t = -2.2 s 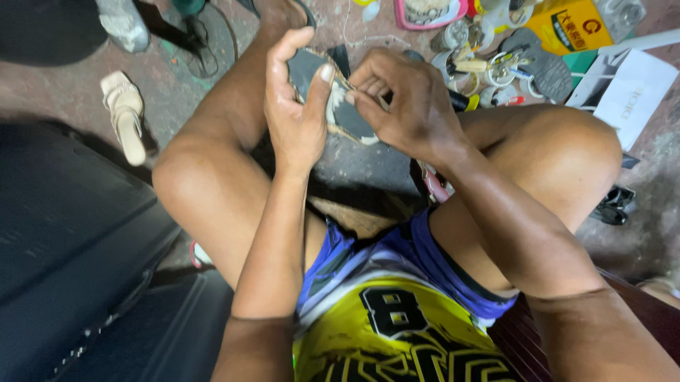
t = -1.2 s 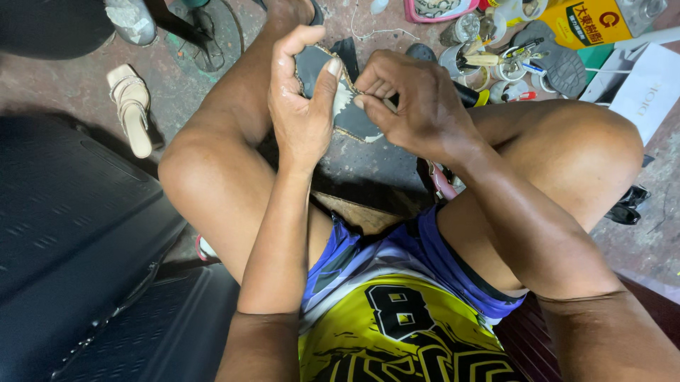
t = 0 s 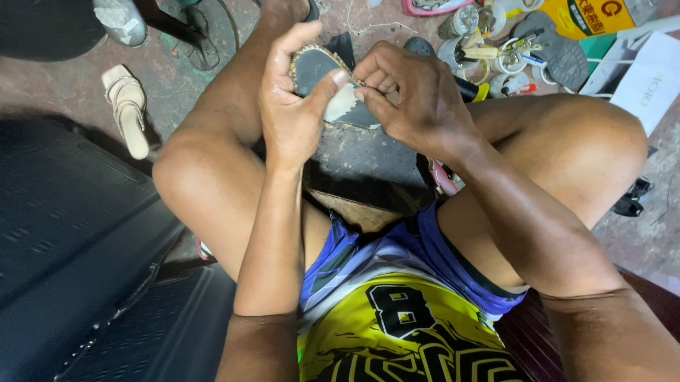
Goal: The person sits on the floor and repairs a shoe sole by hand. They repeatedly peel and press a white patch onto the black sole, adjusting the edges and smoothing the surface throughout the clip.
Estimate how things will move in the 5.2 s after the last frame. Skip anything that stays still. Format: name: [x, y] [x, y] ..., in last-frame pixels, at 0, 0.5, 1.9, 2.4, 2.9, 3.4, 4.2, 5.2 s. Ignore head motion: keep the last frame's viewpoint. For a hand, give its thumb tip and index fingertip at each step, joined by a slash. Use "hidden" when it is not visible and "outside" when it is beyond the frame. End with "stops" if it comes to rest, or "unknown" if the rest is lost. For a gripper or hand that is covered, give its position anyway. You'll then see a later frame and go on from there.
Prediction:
worn black sandal sole with white patch: [341, 98] [347, 98] [348, 97] [346, 102] [349, 103] [352, 105] [355, 97] [369, 96]
left hand: [344, 75]/[317, 29] [342, 81]/[314, 29] [340, 70]/[322, 29] [349, 78]/[326, 39] [358, 93]/[331, 37] [339, 69]/[326, 37] [341, 61]/[332, 31] [355, 79]/[340, 28]
right hand: [361, 95]/[363, 78] [370, 91]/[374, 82] [370, 91]/[373, 78] [365, 96]/[367, 81] [368, 97]/[368, 82] [362, 102]/[364, 88] [375, 90]/[377, 75] [387, 93]/[394, 81]

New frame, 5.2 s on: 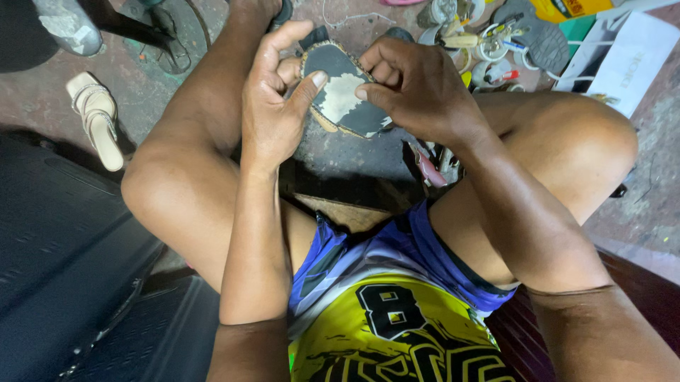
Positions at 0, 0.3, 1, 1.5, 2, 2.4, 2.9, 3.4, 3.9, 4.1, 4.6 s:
worn black sandal sole with white patch: [342, 94] [337, 97] [337, 102] [335, 102] [333, 100] [336, 98] [343, 92] [353, 82] [353, 85] [359, 85] [359, 85]
left hand: [326, 77]/[305, 24] [339, 84]/[310, 22] [350, 83]/[322, 24] [342, 87]/[316, 30] [326, 63]/[318, 27] [333, 80]/[320, 44] [338, 82]/[312, 28] [341, 96]/[311, 32] [331, 86]/[311, 32] [348, 106]/[317, 31] [332, 97]/[321, 41]
right hand: [361, 91]/[368, 77] [357, 92]/[362, 78] [357, 102]/[360, 82] [348, 98]/[355, 81] [349, 103]/[355, 80] [355, 97]/[358, 78] [363, 90]/[368, 73] [370, 79]/[375, 61] [372, 80]/[377, 63] [377, 81]/[381, 65] [377, 77]/[381, 62]

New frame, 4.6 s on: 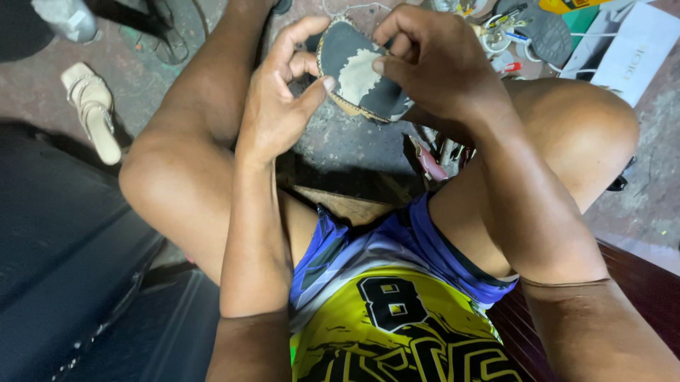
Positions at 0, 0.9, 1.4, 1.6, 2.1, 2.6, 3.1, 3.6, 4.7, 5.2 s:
worn black sandal sole with white patch: [361, 72] [369, 76] [371, 76] [371, 75] [373, 78] [373, 78] [370, 79] [369, 87] [369, 88] [364, 94]
left hand: [333, 85]/[323, 26] [338, 93]/[333, 31] [340, 104]/[333, 33] [343, 96]/[335, 17] [344, 91]/[333, 23] [340, 101]/[332, 22] [338, 83]/[330, 17] [348, 90]/[335, 28] [351, 82]/[338, 22] [353, 85]/[341, 21]
right hand: [380, 64]/[384, 48] [389, 67]/[389, 49] [391, 65]/[392, 50] [392, 66]/[393, 51] [393, 67]/[395, 52] [392, 64]/[394, 49] [379, 80]/[390, 62] [380, 88]/[387, 71] [378, 91]/[387, 70] [372, 96]/[378, 74]

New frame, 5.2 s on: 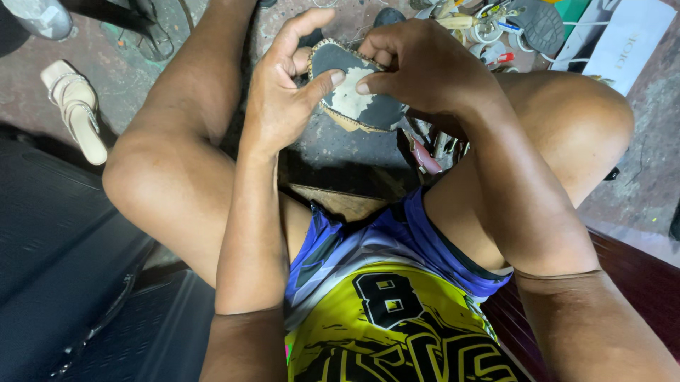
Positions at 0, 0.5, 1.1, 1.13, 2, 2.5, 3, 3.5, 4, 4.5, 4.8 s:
worn black sandal sole with white patch: [354, 87] [356, 86] [360, 83] [359, 82] [365, 79] [360, 91] [346, 95] [327, 81] [329, 77] [331, 75] [337, 77]
left hand: [343, 79]/[328, 11] [344, 83]/[330, 15] [345, 85]/[327, 16] [344, 85]/[327, 17] [341, 88]/[334, 21] [347, 89]/[333, 19] [345, 78]/[328, 18] [331, 68]/[304, 0] [332, 56]/outside [326, 52]/[312, 9] [339, 56]/[312, 3]
right hand: [363, 90]/[368, 67] [368, 88]/[374, 63] [369, 85]/[380, 60] [369, 85]/[380, 60] [375, 80]/[382, 63] [366, 91]/[371, 69] [353, 101]/[359, 75] [341, 78]/[351, 58] [342, 72]/[353, 53] [339, 77]/[349, 48] [345, 79]/[353, 50]

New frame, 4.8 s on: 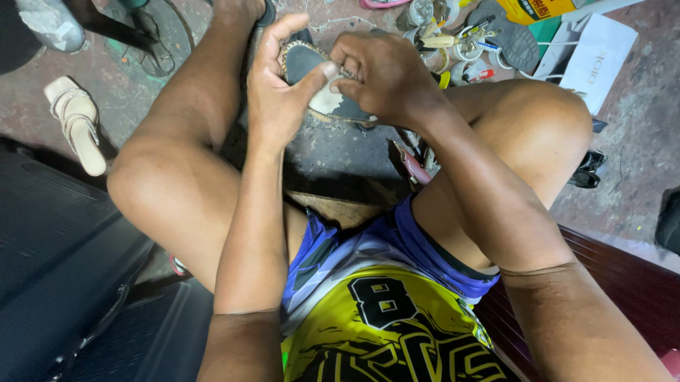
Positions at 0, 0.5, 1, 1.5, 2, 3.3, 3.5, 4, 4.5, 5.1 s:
worn black sandal sole with white patch: [327, 87] [327, 86] [328, 88] [330, 87] [331, 86] [330, 90] [330, 89] [333, 90] [333, 89] [344, 94]
left hand: [329, 69]/[304, 22] [323, 67]/[307, 28] [332, 71]/[311, 28] [329, 71]/[312, 32] [317, 64]/[313, 33] [325, 66]/[307, 20] [324, 66]/[307, 25] [328, 70]/[317, 30] [315, 55]/[312, 20] [319, 62]/[313, 23]

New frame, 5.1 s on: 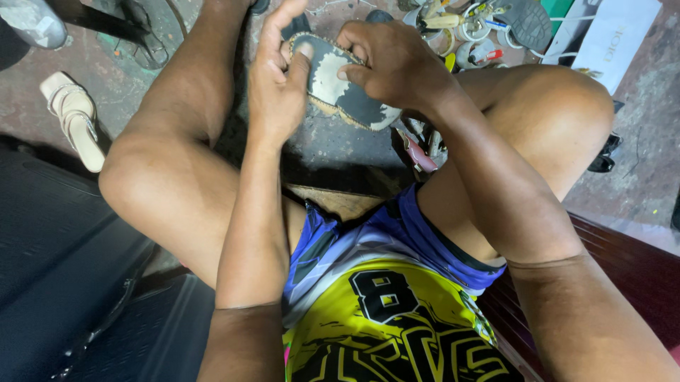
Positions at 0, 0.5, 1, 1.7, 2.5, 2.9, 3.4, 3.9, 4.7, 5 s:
worn black sandal sole with white patch: [337, 82] [353, 63] [448, 20] [490, 3] [480, 50] [469, 55] [475, 48] [469, 48] [478, 45] [477, 45]
left hand: [309, 48]/[301, 5] [330, 33]/outside outside outside outside outside outside outside [495, 13]/outside outside
right hand: [341, 74]/[346, 48] [363, 61]/[365, 39] [443, 15]/outside [481, 3]/outside [480, 55]/[484, 36] [468, 55]/[472, 39] [477, 48]/[482, 35] [480, 46]/[483, 33] stops

